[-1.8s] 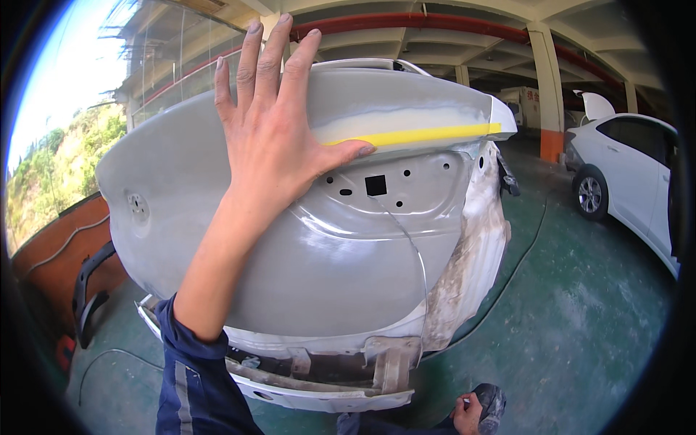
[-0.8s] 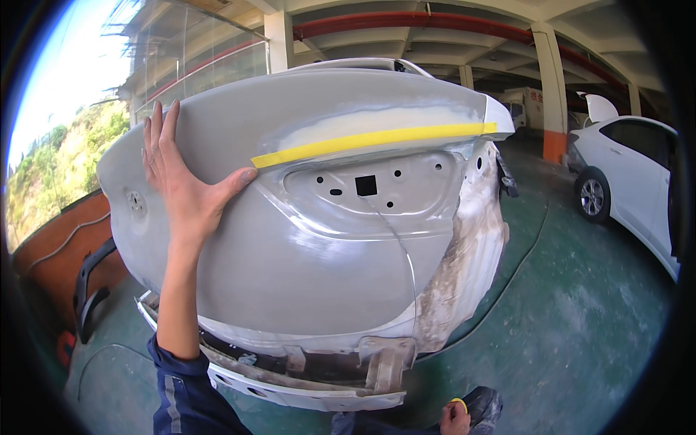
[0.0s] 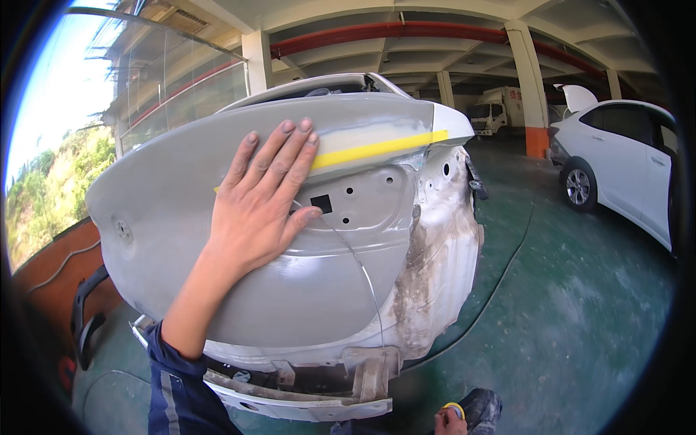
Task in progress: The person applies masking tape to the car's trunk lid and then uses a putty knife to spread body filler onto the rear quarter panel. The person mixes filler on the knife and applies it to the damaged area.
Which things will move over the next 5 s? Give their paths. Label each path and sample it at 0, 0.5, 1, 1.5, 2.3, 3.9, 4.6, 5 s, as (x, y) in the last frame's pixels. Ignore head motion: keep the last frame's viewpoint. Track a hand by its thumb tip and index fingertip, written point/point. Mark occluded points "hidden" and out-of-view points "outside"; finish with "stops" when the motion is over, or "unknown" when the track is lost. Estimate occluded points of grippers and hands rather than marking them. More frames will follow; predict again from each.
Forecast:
yellow masking tape roll: (454, 411) (453, 412) (451, 411) (452, 412) (450, 414) (220, 100) stops
left hand: (317, 210)/(313, 137) (356, 203)/(373, 133) (400, 187)/(415, 125) (233, 225)/(231, 165) (227, 246)/(224, 187) unknown
right hand: (437, 429)/(442, 423) (435, 429)/(439, 425) (434, 429)/(438, 424) (434, 430)/(439, 424) (437, 432)/(441, 421) (190, 169)/(194, 146) unknown

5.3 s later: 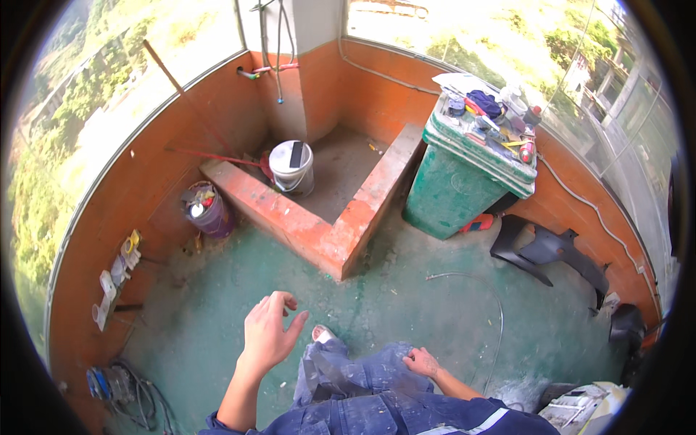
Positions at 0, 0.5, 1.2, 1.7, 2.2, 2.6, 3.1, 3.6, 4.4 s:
left hand: (305, 322)/(292, 310) (308, 325)/(301, 327) (339, 270)/(334, 278) (316, 379)/(324, 382) (260, 383)/(271, 385) (239, 384)/(256, 374) outside outside outside
right hand: (406, 358)/(412, 358) (421, 294)/(425, 301) (426, 182)/(431, 185) (365, 271)/(371, 268) (245, 264)/(250, 259) (158, 296)/(159, 292) (158, 353)/(158, 349) (167, 426)/(166, 424) outside

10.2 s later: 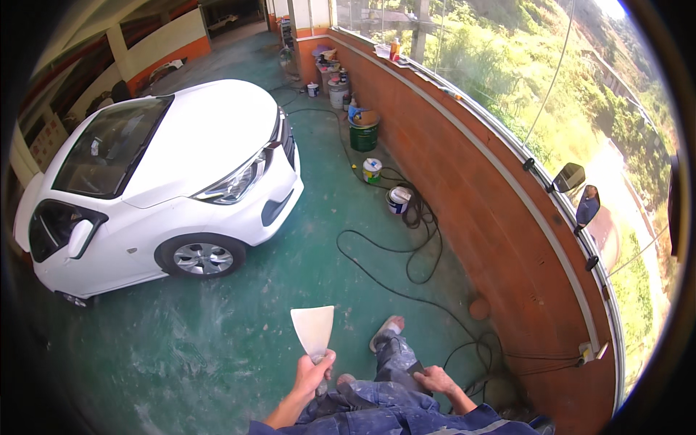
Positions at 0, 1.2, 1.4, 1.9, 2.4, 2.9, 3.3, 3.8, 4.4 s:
wide putty knife with handle: (313, 333) (360, 212) (364, 208) (375, 202) (380, 206) (374, 205) (373, 205) (375, 202) (389, 203)
rectangular metal spreader: (416, 373) (364, 223) (366, 219) (382, 212) (388, 210) (399, 202) (397, 205) (398, 201) (400, 190)
round metal can lid: (400, 195) (397, 195) (396, 195) (415, 225) (406, 207) stops
small white hardener tube: (401, 194) (396, 194) (396, 194) (418, 224) (406, 202) stops
left hand: (334, 355)/(334, 358) (363, 219)/(363, 223) (367, 215)/(366, 218) (379, 207)/(379, 210) (381, 208)/(382, 215) (376, 209)/(377, 214) (376, 210)/(377, 215) (379, 208)/(380, 211) (389, 211)/(388, 213)
right hand: (418, 373)/(420, 375) (395, 207)/(402, 187) (396, 206)/(403, 187) (410, 233)/(426, 221) (396, 210)/(395, 205) (402, 201)/(402, 202) (399, 204)/(398, 204) (401, 199)/(400, 199) (409, 193)/(406, 189)

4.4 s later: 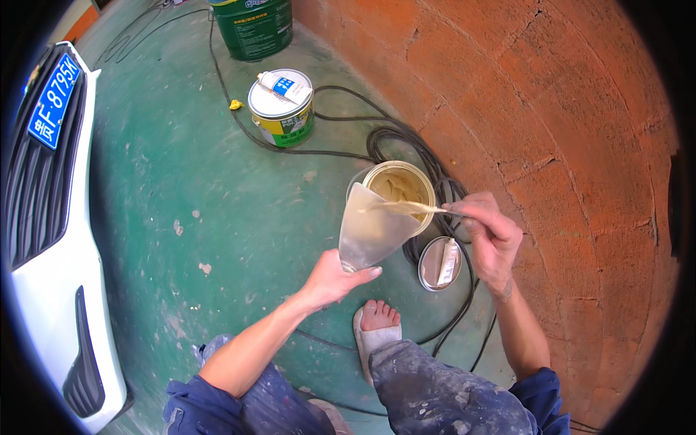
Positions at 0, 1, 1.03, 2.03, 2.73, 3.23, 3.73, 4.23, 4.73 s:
wide putty knife with handle: (369, 233) (369, 265) (369, 265) (394, 291) (320, 242) (298, 250) (300, 241) (321, 247) (325, 249)
rectangular metal spreader: (422, 209) (409, 248) (407, 247) (419, 246) (357, 279) (332, 287) (329, 275) (341, 287) (344, 287)
round metal can lid: (439, 263) (439, 263) (439, 263) (439, 263) (442, 264) (392, 195) stops
small white hardener tube: (448, 262) (448, 262) (448, 262) (448, 262) (450, 252) (392, 181) (387, 202) (342, 256) (341, 255)
left hand: (377, 273)/(369, 268) (389, 306)/(388, 285) (390, 307)/(389, 285) (402, 331)/(403, 306) (342, 274)/(338, 280) (320, 283)/(316, 291) (317, 273)/(316, 278) (331, 277)/(332, 287) (335, 279)/(332, 287)
right hand: (462, 220)/(455, 208) (443, 266)/(437, 254) (442, 265)/(433, 252) (444, 271)/(433, 271) (420, 268)/(467, 244) (380, 224)/(411, 163) (386, 218)/(397, 193) (340, 266)/(353, 254) (345, 266)/(358, 264)

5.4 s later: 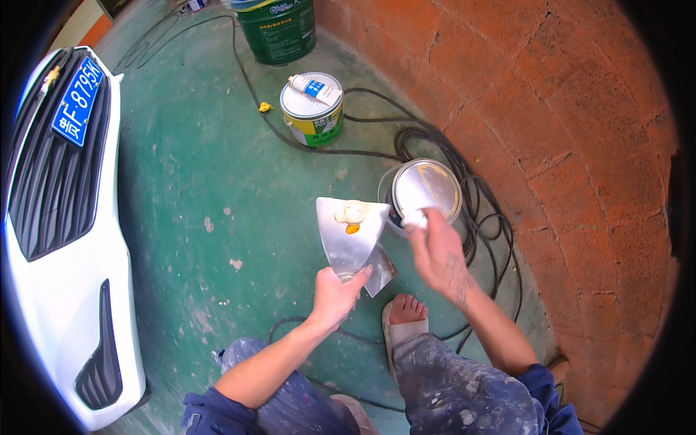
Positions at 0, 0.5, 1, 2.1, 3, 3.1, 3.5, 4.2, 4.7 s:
rectangular metal spreader: (380, 272) (422, 296) hidden hidden hidden hidden hidden hidden hidden
small white hardener tube: (413, 220) (451, 181) (451, 181) hidden hidden hidden hidden hidden hidden
left hand: (368, 270)/(363, 279) (398, 297)/(388, 315) unknown
right hand: (409, 229)/(419, 217) (410, 243)/(393, 235) unknown

